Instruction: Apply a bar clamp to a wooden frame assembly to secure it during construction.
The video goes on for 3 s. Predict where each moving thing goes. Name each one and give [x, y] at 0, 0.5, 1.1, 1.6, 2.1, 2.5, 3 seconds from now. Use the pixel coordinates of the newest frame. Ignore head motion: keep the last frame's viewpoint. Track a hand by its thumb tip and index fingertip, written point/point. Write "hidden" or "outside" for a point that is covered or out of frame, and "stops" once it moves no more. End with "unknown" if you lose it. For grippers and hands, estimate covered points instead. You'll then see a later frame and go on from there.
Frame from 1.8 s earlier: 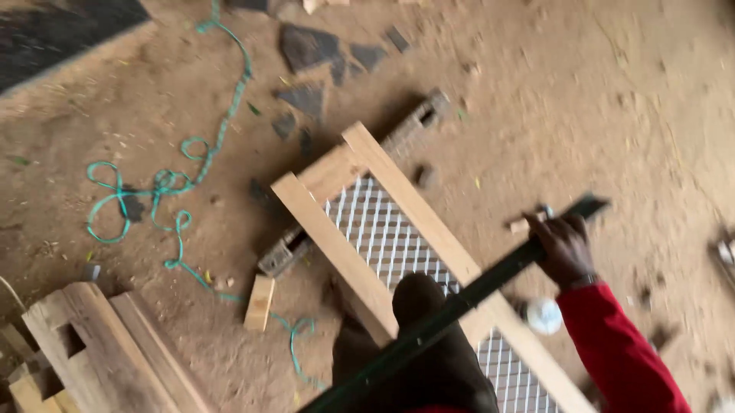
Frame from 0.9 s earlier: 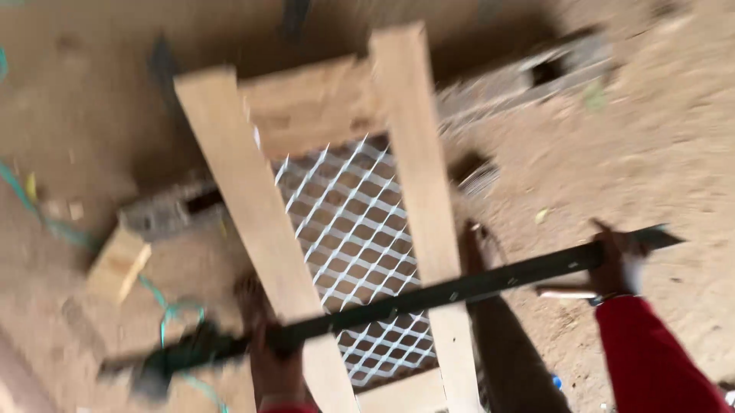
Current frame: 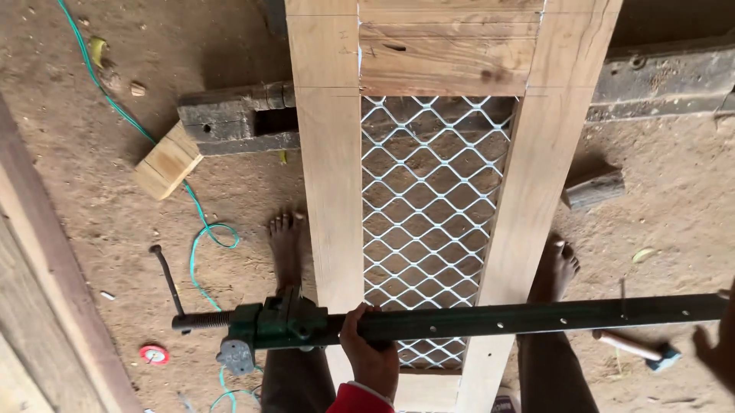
green metal bar clamp: [459, 322] [425, 322] [428, 297] [433, 286] [431, 284] [431, 292] [429, 297]
thin metal locking pin: [622, 298] [588, 255] [582, 251] [582, 246] [579, 241] [571, 254] [571, 261]
left hand: [357, 315]/[362, 313] [359, 320]/[368, 316] [402, 310]/[395, 296] [383, 308]/[385, 293] [391, 308]/[383, 292] [371, 350]/[363, 331] [316, 311]/[318, 296]

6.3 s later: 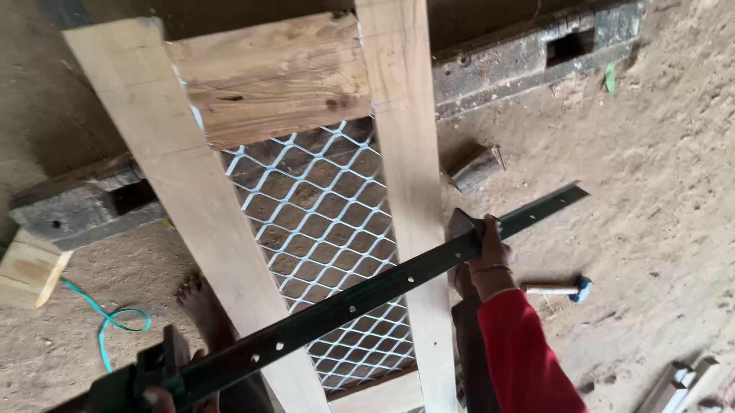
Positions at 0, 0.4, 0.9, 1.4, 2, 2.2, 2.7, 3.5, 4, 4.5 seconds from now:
green metal bar clamp: [345, 306] [382, 223] [383, 202] [379, 208] [385, 195] [374, 188] [391, 178] [401, 180] [443, 167] [460, 162]
thin metal locking pin: [498, 157] [498, 157] [498, 157] [498, 157] [498, 157] [498, 157] [498, 157] [498, 157] [507, 179] [516, 201]
right hand: [492, 217]/[483, 227] [503, 169]/[497, 180] [492, 153]/[506, 174] [489, 159]/[483, 160] [484, 145]/[492, 155] [479, 143]/[498, 163] [480, 141]/[477, 151] [522, 174]/[542, 164] [528, 160]/[526, 153] [551, 198]/[560, 194]

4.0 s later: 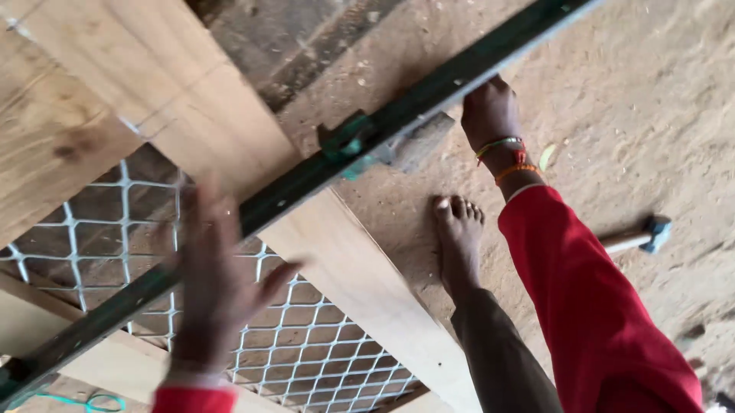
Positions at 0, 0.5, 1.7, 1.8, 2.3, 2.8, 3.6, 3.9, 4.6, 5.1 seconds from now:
green metal bar clamp: [293, 187] [328, 161] [290, 188] [287, 187] [304, 179] [303, 179] [305, 188] [305, 191] [305, 186] [305, 193]
thin metal locking pin: [435, 149] [454, 179] [366, 133] [363, 127] [380, 115] [380, 94] [382, 98] [382, 107] [393, 112] [413, 121]
left hand: [299, 255]/[214, 185] [378, 166]/[349, 119] [257, 269]/[159, 242] [213, 311]/[101, 300] [204, 312]/[96, 300] [209, 313]/[103, 294] [216, 314]/[117, 293] [217, 314]/[119, 294] [219, 312]/[122, 293] [225, 315]/[136, 273]
right hand: [471, 95]/[466, 86] [495, 168]/[508, 157] [365, 159]/[374, 145] [373, 153]/[380, 137] [387, 157]/[390, 138] [401, 133]/[417, 131] [371, 97]/[375, 69] [374, 103]/[377, 80] [392, 123]/[403, 117] [402, 243]/[424, 193]

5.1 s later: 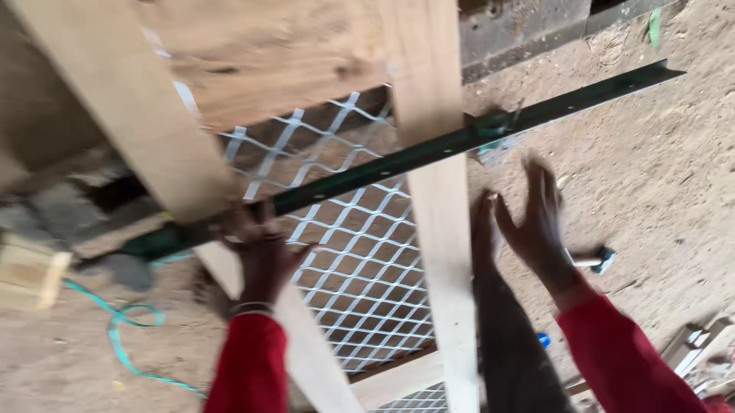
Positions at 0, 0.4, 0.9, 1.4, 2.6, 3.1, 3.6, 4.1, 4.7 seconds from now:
green metal bar clamp: [408, 159] [387, 167] [391, 166] [384, 183] [403, 101] [436, 94] [438, 84] [438, 91] [436, 93]
left hand: [319, 250]/[260, 196] [318, 272]/[282, 196] [299, 273]/[269, 211] [308, 287]/[271, 228] unknown
right hand: [496, 200]/[527, 160] [402, 387]/[444, 358] [302, 324]/[350, 290] [500, 160]/[536, 160] [450, 122]/[518, 117] [450, 107]/[513, 107] [485, 90]/[541, 93] [499, 88]/[531, 91] [497, 97]/[539, 95]

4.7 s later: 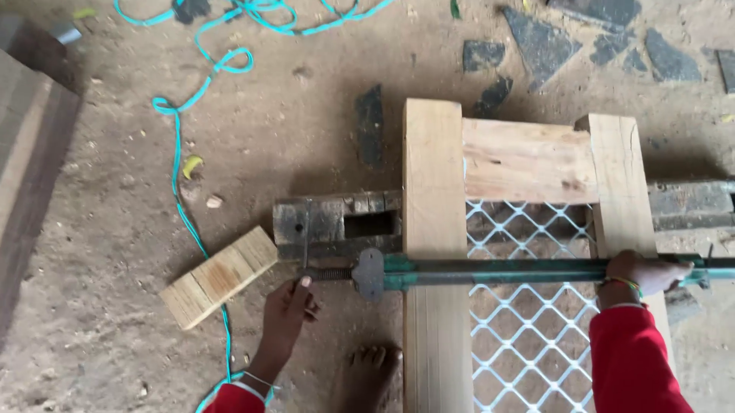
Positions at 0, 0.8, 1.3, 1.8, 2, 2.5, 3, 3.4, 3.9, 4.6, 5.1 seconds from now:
left hand: [306, 282]/[313, 295] [302, 196]/[282, 189] [302, 267]/[310, 288] [305, 290]/[314, 303] [303, 340]/[304, 340] [296, 213]/[280, 231] [281, 209]/[289, 227] [279, 203]/[291, 219] [277, 203]/[288, 220] [280, 210]/[290, 221] [305, 204]/[288, 195]
right hand: [641, 261]/[681, 263] [641, 256]/[682, 255] [642, 256]/[676, 256] [645, 257]/[698, 262] [645, 257]/[703, 264] [644, 248]/[713, 267] [571, 267]/[615, 234] [561, 276]/[601, 255] [564, 275]/[609, 252] [570, 273]/[609, 255] [572, 265]/[602, 249]

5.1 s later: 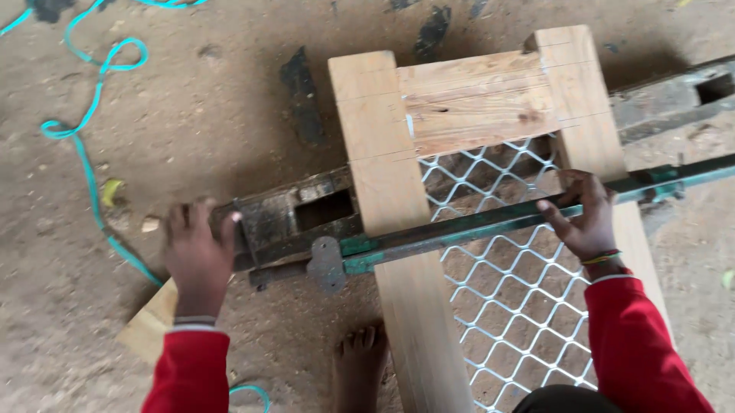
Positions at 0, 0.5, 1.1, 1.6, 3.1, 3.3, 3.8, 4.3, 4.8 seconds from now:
left hand: [235, 214]/[211, 208] [259, 281]/[278, 288] [265, 296]/[276, 300] [250, 363]/[250, 384] [261, 287]/[273, 301] [267, 320]/[283, 337] [262, 331]/[273, 334] [255, 230]/[255, 216] [273, 296]/[239, 276]
right hand: [536, 207]/[563, 183] [538, 196]/[562, 180] [540, 194]/[562, 183] [543, 194]/[562, 186] stops

